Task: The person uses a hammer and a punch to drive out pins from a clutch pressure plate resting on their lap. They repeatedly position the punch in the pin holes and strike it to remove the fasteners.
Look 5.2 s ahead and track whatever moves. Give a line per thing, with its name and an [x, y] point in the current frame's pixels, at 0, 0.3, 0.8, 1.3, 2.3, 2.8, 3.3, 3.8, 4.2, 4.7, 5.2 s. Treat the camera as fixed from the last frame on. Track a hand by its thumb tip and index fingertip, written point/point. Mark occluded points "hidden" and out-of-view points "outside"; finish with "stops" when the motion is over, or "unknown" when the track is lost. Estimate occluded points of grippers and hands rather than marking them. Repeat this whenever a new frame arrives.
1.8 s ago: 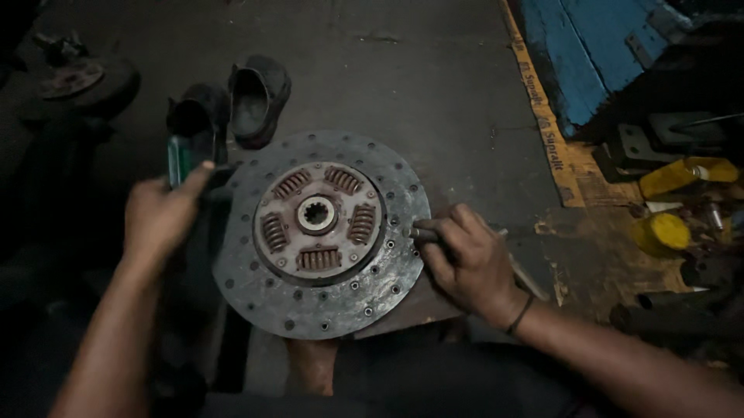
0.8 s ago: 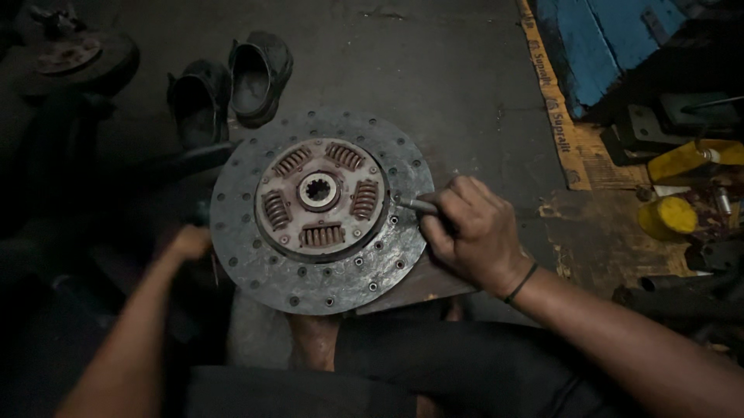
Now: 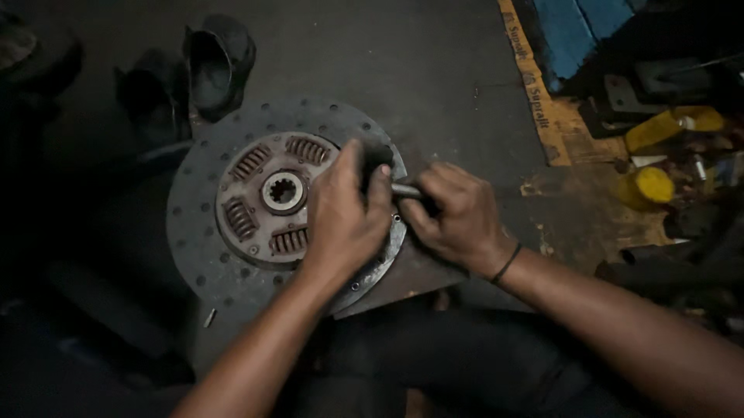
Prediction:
steel pin punch: [407, 190] [439, 174] [429, 151] [407, 152] [408, 154] [394, 173] [411, 165] [413, 158] [415, 164] [412, 161] [407, 187]
wooden-handled hammer: hidden hidden hidden hidden [504, 164] [520, 124] [513, 83] [460, 208] [459, 215] [535, 64] [525, 43]
left hand: [383, 169]/[371, 161] [376, 176]/[373, 147] [366, 176]/[323, 120] [408, 167]/[391, 142] [422, 174]/[410, 158] [412, 185]/[412, 173] [406, 182]/[407, 172] [405, 178]/[399, 156] [401, 184]/[396, 161] [414, 194]/[405, 152] [431, 239]/[394, 127]
right hand: [407, 200]/[424, 194] [435, 147]/[423, 163] [404, 172]/[406, 154] [403, 182]/[407, 160] [490, 181]/[505, 149] [495, 123]/[494, 103] [471, 125]/[481, 55] [410, 204]/[417, 177] [404, 214]/[419, 186] [494, 105]/[517, 44] [497, 89]/[484, 50]

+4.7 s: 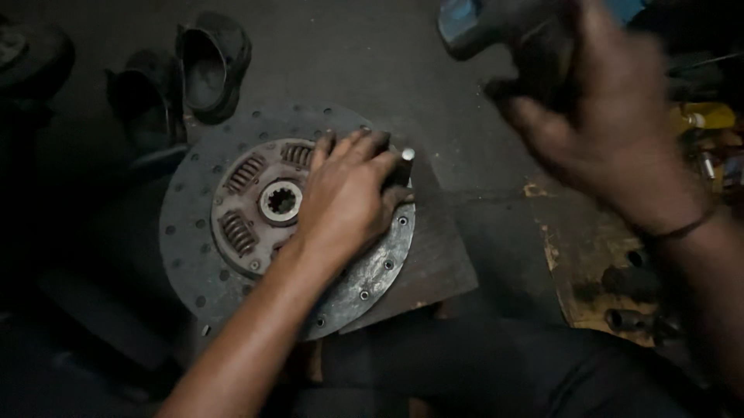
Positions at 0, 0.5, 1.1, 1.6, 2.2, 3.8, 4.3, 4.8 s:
round clutch disc with springs: [285, 218] [281, 221] [281, 227] [283, 225] [286, 226] [294, 233] [285, 233] [272, 259]
steel pin punch: [405, 166] [399, 195] stops
wooden-handled hammer: [541, 58] [532, 33] [555, 126] hidden hidden hidden [485, 213] [435, 169]
left hand: [409, 197]/[400, 153] [427, 244]/[388, 126] [426, 263]/[379, 139] [430, 267]/[379, 134] [430, 271]/[384, 146] [434, 279]/[392, 150] [429, 266]/[380, 144] [415, 230]/[337, 137]
right hand: [494, 103]/[519, 36] [498, 86]/[483, 42] [499, 145]/[486, 113] [510, 80]/[505, 60] [508, 96]/[507, 81] outside [437, 177]/[452, 177] [379, 143]/[398, 119]

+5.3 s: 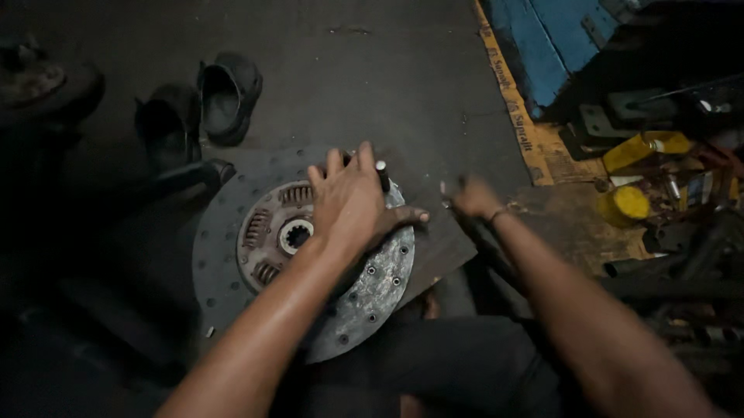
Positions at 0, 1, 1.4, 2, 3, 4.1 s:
round clutch disc with springs: [301, 250] [309, 248] [306, 247] [309, 248] [313, 246] [321, 244]
steel pin punch: [382, 176] [382, 176] [401, 174] hidden [408, 149] [422, 168]
wooden-handled hammer: [471, 226] [486, 275] [486, 275] [486, 275] [486, 275] hidden
left hand: [427, 224]/[362, 146] [226, 218]/[237, 232] [210, 214]/[224, 219] [218, 217]/[216, 230] [225, 213]/[242, 219] [225, 214]/[246, 218]
right hand: [435, 181]/[452, 180] [400, 187]/[403, 167] [391, 176]/[392, 170] [377, 136]/[395, 162] [387, 145]/[396, 153] [474, 253]/[487, 241]

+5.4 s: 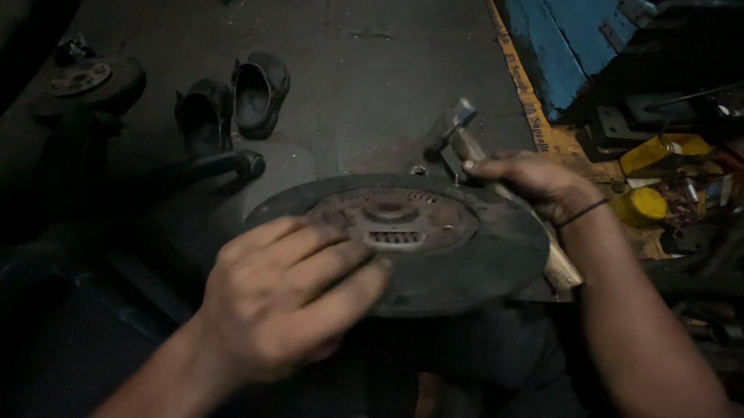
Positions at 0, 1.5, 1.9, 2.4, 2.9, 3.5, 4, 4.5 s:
round clutch disc with springs: [395, 238] [376, 191] [379, 191] [387, 192] stops
wooden-handled hammer: [506, 192] [503, 167] [504, 177] [558, 195] [613, 154] [574, 177] [571, 180] [562, 197]
left hand: [363, 296]/[369, 271] [298, 190]/[287, 157] [306, 184]/[295, 156] [314, 180]/[304, 155] stops
right hand: [469, 167]/[476, 177] [488, 135]/[486, 143] [487, 146]/[485, 149] [512, 175]/[532, 149] [611, 136]/[605, 130] [547, 161]/[551, 159] [564, 172]/[562, 168] [559, 171]/[562, 161]

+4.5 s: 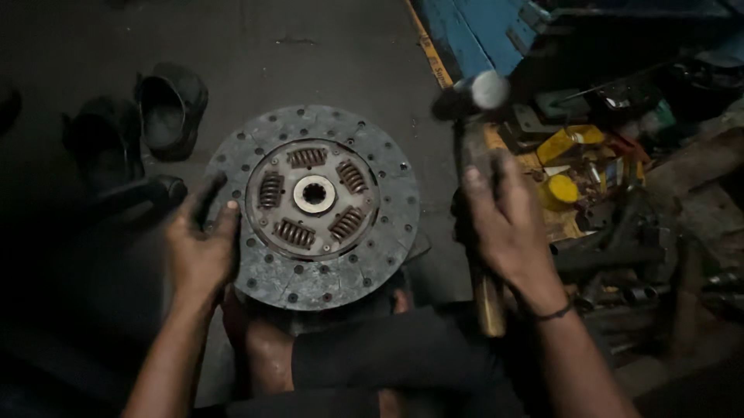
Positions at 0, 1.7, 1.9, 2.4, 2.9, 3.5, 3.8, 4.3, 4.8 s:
round clutch disc with springs: [313, 206] [310, 217] [143, 277] [109, 356] [292, 231] [390, 225] [432, 257] [435, 282] [388, 236]
wooden-handled hammer: [481, 200] [426, 286] stops
left hand: [234, 204]/[220, 175] [208, 203]/[239, 204] [191, 234]/[228, 236] [234, 282]/[268, 272] [184, 219]/[224, 227] [261, 171]/[255, 179] [282, 177]/[273, 158] [275, 169]/[271, 163] [272, 185]/[268, 191]
right hand: [474, 176]/[478, 164] [390, 161]/[396, 136] [240, 395]/[218, 342] [254, 356]/[250, 319] [345, 301]/[323, 269] [474, 260]/[476, 234] [538, 288]/[543, 284] [541, 306]/[547, 305] [481, 291]/[480, 269]

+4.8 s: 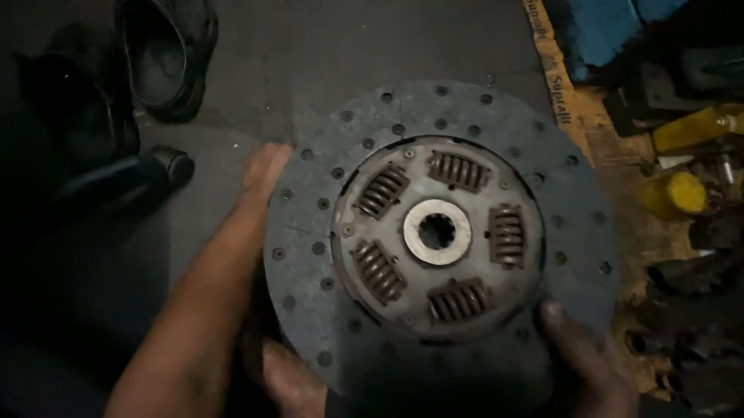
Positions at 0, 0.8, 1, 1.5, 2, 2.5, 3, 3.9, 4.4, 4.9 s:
round clutch disc with springs: [439, 238] [409, 235] [369, 238] [356, 227] [359, 228] [358, 245] [363, 248] [365, 240] stops
steel pin punch: hidden hidden hidden hidden hidden [150, 289] [158, 314] [148, 302] [154, 299] [158, 289]
left hand: [293, 148]/[287, 153] [288, 182]/[283, 179] [238, 210]/[235, 207] [222, 214]/[230, 212] [203, 213]/[212, 213] [199, 214]/[200, 216] [203, 220]/[196, 220] [254, 223]/[187, 218] [253, 223]/[189, 218] [253, 222]/[180, 214]
right hand: [566, 337]/[560, 298] [501, 279]/[510, 235] [465, 273]/[473, 232] [560, 255]/[560, 219] [574, 143]/[565, 112] [514, 162]/[499, 159] [455, 214]/[512, 162] [446, 189]/[499, 179] [442, 190]/[492, 151] [442, 191]/[502, 131]

